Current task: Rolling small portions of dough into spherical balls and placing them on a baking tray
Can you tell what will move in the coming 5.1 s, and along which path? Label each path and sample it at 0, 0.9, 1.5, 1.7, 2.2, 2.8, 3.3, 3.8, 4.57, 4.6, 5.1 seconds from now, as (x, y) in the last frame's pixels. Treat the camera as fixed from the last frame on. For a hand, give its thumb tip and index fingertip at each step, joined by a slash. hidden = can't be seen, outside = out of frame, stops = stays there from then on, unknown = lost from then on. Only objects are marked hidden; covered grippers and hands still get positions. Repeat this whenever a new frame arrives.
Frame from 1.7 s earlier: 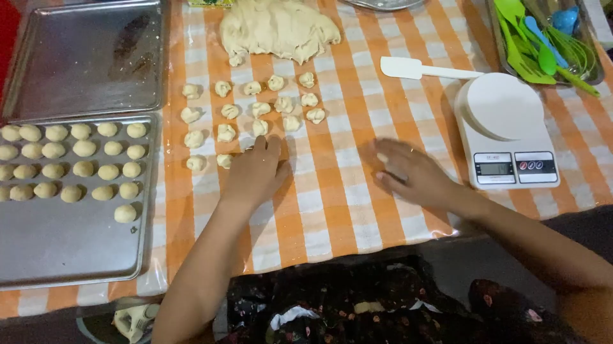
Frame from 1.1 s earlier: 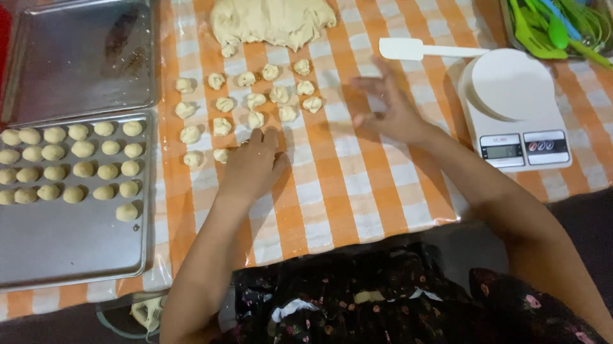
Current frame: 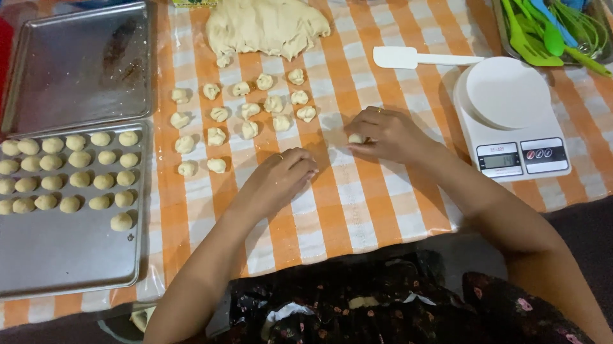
smooth dough ball: (357, 139) (347, 155) (334, 185) (334, 183) (332, 182) (321, 184) (217, 206) (68, 237) (97, 225) stops
left hand: (312, 175)/(314, 170) (321, 180)/(323, 176) (338, 193)/(330, 177) (339, 193)/(333, 177) (338, 191)/(332, 174) (331, 193)/(324, 177) (242, 222)/(210, 187) (80, 237)/(67, 230) (106, 227)/(91, 218) (106, 227)/(92, 218) (114, 216)/(100, 199)
right hand: (345, 145)/(348, 133) (342, 161)/(336, 148) (334, 190)/(324, 161) (335, 189)/(325, 155) (334, 188)/(322, 165) (339, 162)/(322, 149) (330, 172)/(318, 156) (330, 175)/(316, 160) stops

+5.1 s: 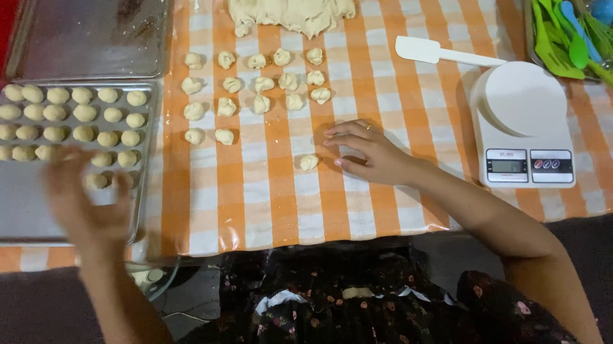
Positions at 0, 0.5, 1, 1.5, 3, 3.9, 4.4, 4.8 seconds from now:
left hand: (114, 171)/(101, 151) (338, 170)/(340, 156) (255, 121)/(239, 113) (229, 135)/(218, 123) (289, 140)/(288, 139) stops
right hand: (338, 162)/(324, 145) (347, 145)/(332, 119) (339, 156)/(337, 148) (344, 170)/(334, 168) (356, 129)/(353, 111) (328, 174)/(316, 143) (345, 136)/(339, 111) (344, 180)/(331, 174)

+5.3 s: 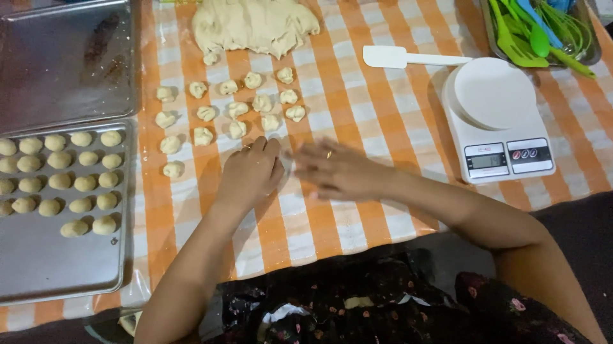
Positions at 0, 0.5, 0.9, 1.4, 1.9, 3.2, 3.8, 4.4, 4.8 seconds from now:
small dough portion: hidden (342, 149) (344, 149) (347, 148) (349, 147) hidden hidden hidden (349, 135)
right hand: (306, 202)/(289, 177) (332, 140)/(331, 137) (328, 205)/(317, 198) (303, 182)/(295, 166) (344, 144)/(340, 144) (334, 159)/(327, 154) (352, 146)/(343, 140) (296, 168)/(299, 155) (339, 125)/(334, 123)

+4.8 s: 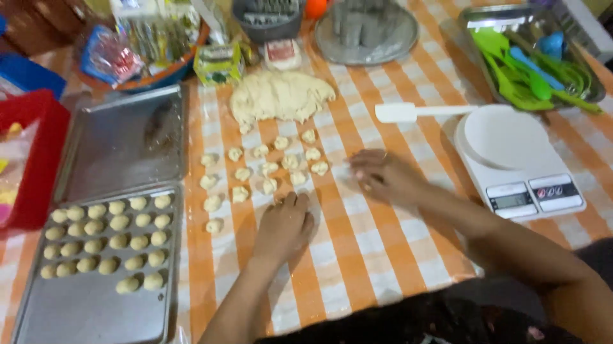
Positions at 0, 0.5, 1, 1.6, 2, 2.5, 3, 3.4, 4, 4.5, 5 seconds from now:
small dough portion: (367, 185) hidden hidden (355, 203) (354, 213) (353, 205) (354, 199) hidden hidden hidden hidden
right hand: (356, 177)/(353, 175) (325, 216)/(314, 212) (332, 226)/(320, 222) (333, 209)/(325, 205) (331, 220)/(328, 218) (331, 211)/(329, 210) (335, 208)/(323, 200) (336, 249)/(319, 224) (352, 253)/(328, 228) (339, 257)/(320, 230) (334, 237)/(322, 226)

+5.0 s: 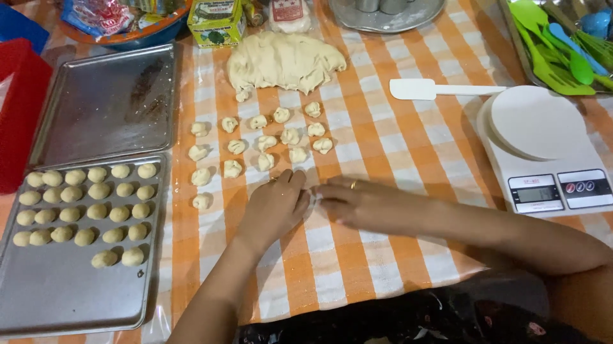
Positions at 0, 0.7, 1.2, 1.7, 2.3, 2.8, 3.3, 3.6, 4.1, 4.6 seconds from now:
left hand: (305, 194)/(298, 194) (311, 200)/(300, 193) (312, 198)/(300, 194) (311, 199)/(300, 193) (312, 199)/(300, 194) (309, 199)/(299, 191) (312, 200)/(301, 190) (314, 203)/(300, 190) (312, 200)/(299, 192) (308, 200)/(298, 194)
right hand: (334, 223)/(322, 209) (338, 240)/(322, 216) (334, 202)/(335, 191) (351, 173)/(341, 164) (333, 192)/(321, 182) (332, 178)/(330, 167) (342, 170)/(342, 170) (326, 221)/(312, 196) (330, 192)/(324, 163) (327, 223)/(311, 206)

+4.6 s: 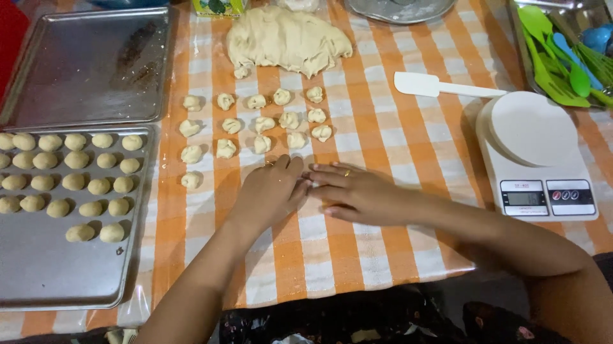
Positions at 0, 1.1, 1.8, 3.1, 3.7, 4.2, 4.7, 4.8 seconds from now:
right hand: (324, 212)/(308, 193) (346, 179)/(339, 174) (322, 187)/(315, 168) (356, 213)/(340, 185) (351, 210)/(334, 189) (328, 219)/(316, 190) (320, 209)/(306, 178) (325, 217)/(312, 186)

